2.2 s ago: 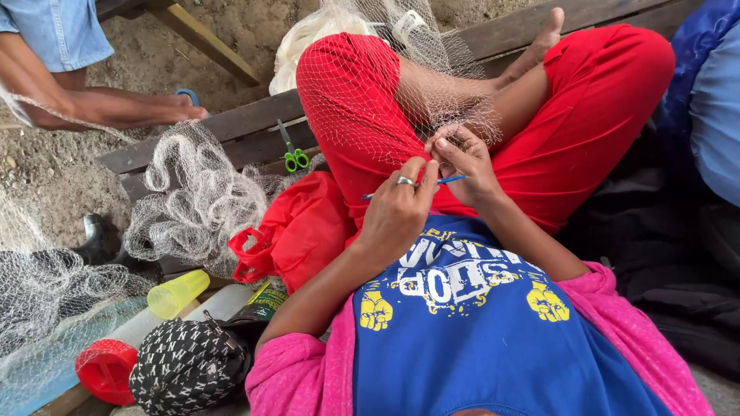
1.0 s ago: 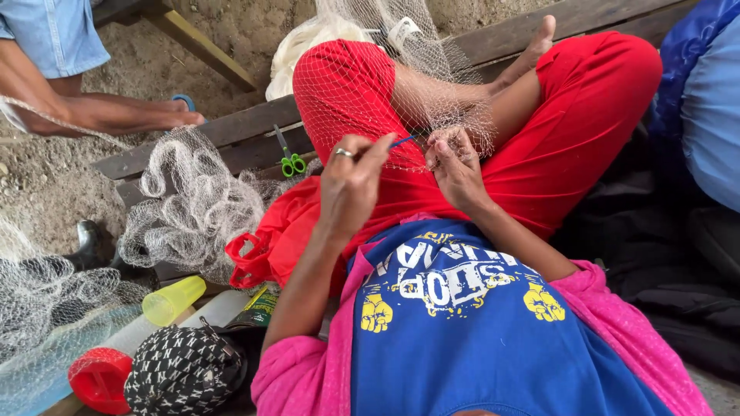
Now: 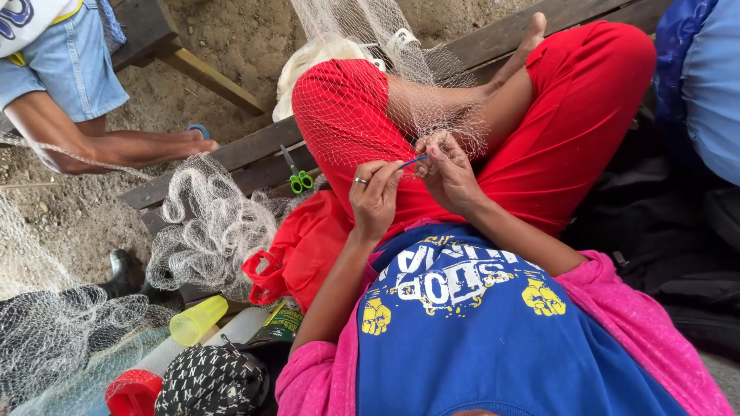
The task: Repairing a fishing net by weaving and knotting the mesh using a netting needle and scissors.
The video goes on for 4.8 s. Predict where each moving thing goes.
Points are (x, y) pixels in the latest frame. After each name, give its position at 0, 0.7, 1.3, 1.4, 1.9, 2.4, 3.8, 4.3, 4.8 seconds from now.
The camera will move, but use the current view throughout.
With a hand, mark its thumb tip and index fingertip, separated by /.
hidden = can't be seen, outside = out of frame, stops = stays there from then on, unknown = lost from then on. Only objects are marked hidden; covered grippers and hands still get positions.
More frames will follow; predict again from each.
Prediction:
blue netting needle: (393, 170) (294, 93) (291, 119) (283, 121) (320, 152) (576, 242) (385, 166) (409, 155) (384, 156)
left hand: (400, 169)/(401, 160) (282, 89)/(290, 84) (277, 120)/(284, 109) (267, 124)/(271, 111) (330, 160)/(331, 149) (592, 245)/(605, 253) (389, 168)/(391, 159) (419, 158)/(417, 147) (393, 154)/(398, 151)
right hand: (431, 147)/(431, 150) (421, 162)/(426, 157) (410, 167)/(426, 153) (409, 168)/(423, 154) (415, 159)/(428, 147) (425, 166)/(415, 150) (425, 146)/(428, 148) (417, 156)/(420, 152) (425, 146)/(422, 148)

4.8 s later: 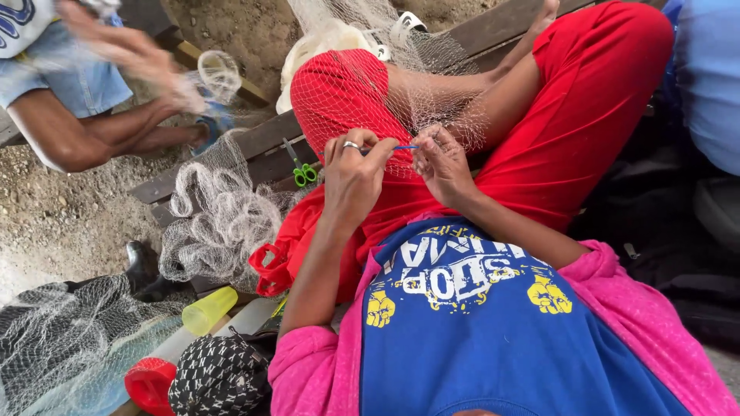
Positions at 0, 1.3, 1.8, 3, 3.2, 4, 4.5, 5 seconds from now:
blue netting needle: (379, 149) (563, 277) (594, 270) (378, 83) (339, 93) (351, 78) stops
green-handled scissors: (299, 166) (299, 166) (299, 166) (299, 166) (299, 166) (298, 164) (297, 163) (277, 148)
white mesh fishing net: (400, 106) (390, 114) (387, 108) (410, 102) (401, 104) (395, 108) (383, 107) (395, 105)
left hand: (388, 147)/(394, 144) (574, 288)/(598, 286) (591, 277)/(618, 274) (385, 98)/(387, 74) (334, 104)/(334, 81) (327, 90)/(311, 77) (306, 173)/(295, 168) (289, 159)/(277, 148)
right hand: (424, 138)/(421, 140) (414, 162)/(408, 142) (415, 157)/(410, 133) (430, 140)/(431, 121) (430, 135)/(434, 116) (417, 129)/(418, 128) (410, 131)/(410, 127) (416, 127)/(416, 125)

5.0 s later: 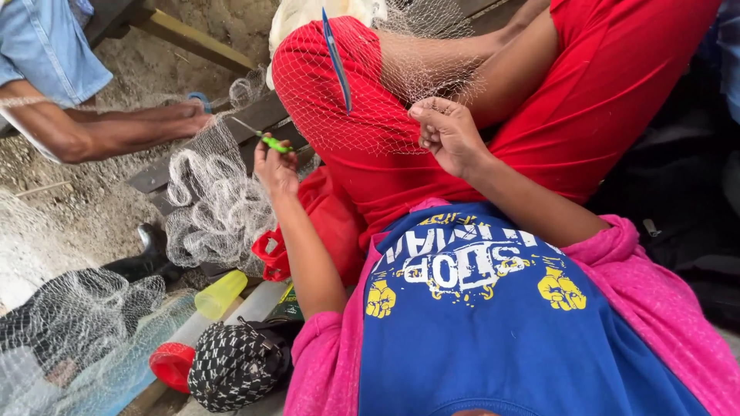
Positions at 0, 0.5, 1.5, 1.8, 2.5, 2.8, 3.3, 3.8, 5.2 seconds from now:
green-handled scissors: (264, 138) (367, 145) (367, 138) (374, 138) (360, 143) (370, 151) (380, 143) (387, 137) (340, 164)
left hand: (279, 146)/(266, 135) (348, 154)/(361, 132) (354, 147)/(357, 125) (361, 149)/(363, 125) (347, 160)/(358, 134) (353, 174)/(364, 144) (364, 162)/(374, 135) (377, 154)/(378, 131) (330, 182)/(333, 157)
right hand: (412, 112)/(412, 109) (410, 119)/(411, 120) (414, 118)/(417, 118) (415, 121)/(417, 120) (416, 122)/(409, 118) (421, 106)/(419, 96) (426, 104)/(422, 99) (428, 107)/(420, 103) (426, 89)/(422, 88)

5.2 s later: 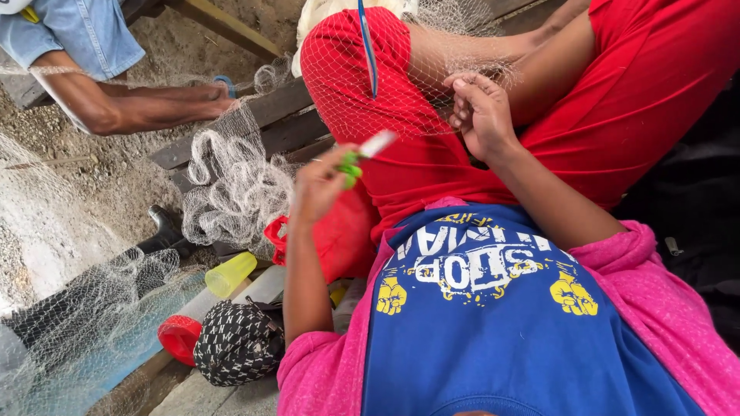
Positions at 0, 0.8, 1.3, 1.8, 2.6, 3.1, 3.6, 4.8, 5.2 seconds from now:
blue netting needle: (369, 46) (369, 46) (334, 45) (265, 115) (296, 111) (355, 102) (369, 90) (486, 155) (509, 151)
green-handled scissors: (360, 155) (309, 142) stops
white mesh fishing net: (416, 69) (415, 76) (422, 79) (410, 75) (383, 80) (384, 69) (385, 61) (376, 80) (380, 75)
left hand: (348, 173)/(353, 147) (345, 50)/(338, 44) (325, 48)/(329, 34) (282, 114)/(290, 116) (310, 117)/(304, 109) (357, 119)/(359, 108) (375, 109)/(375, 94) (510, 160)/(520, 154) (528, 160)/(546, 153)
right hand: (453, 85)/(449, 84) (447, 74)/(446, 72) (457, 76)/(458, 68) (467, 80)/(467, 63) (411, 79)/(415, 81) (400, 89)/(400, 87) (406, 85)/(406, 83) (399, 121)/(401, 108) (397, 126)/(404, 99)

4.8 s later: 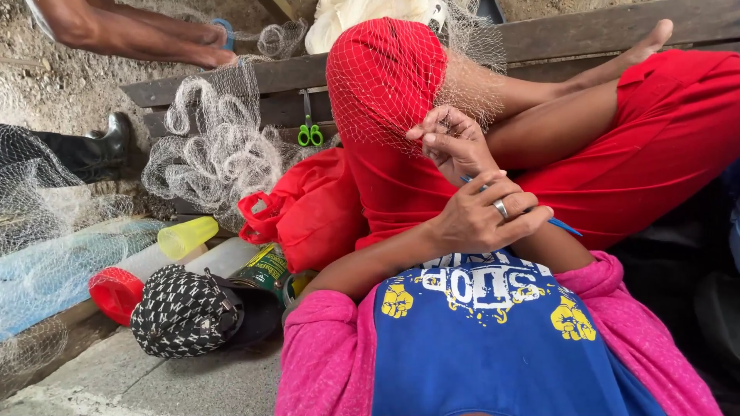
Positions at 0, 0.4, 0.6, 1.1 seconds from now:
blue netting needle: (520, 207) (544, 211) (553, 207) (539, 199)
left hand: (537, 216)/(544, 210) (556, 222)/(571, 218) (565, 218)/(574, 215) (549, 203)/(561, 202)
right hand: (425, 137)/(430, 125) (421, 142)/(435, 117) (420, 134)/(433, 111) (416, 122)/(419, 115)

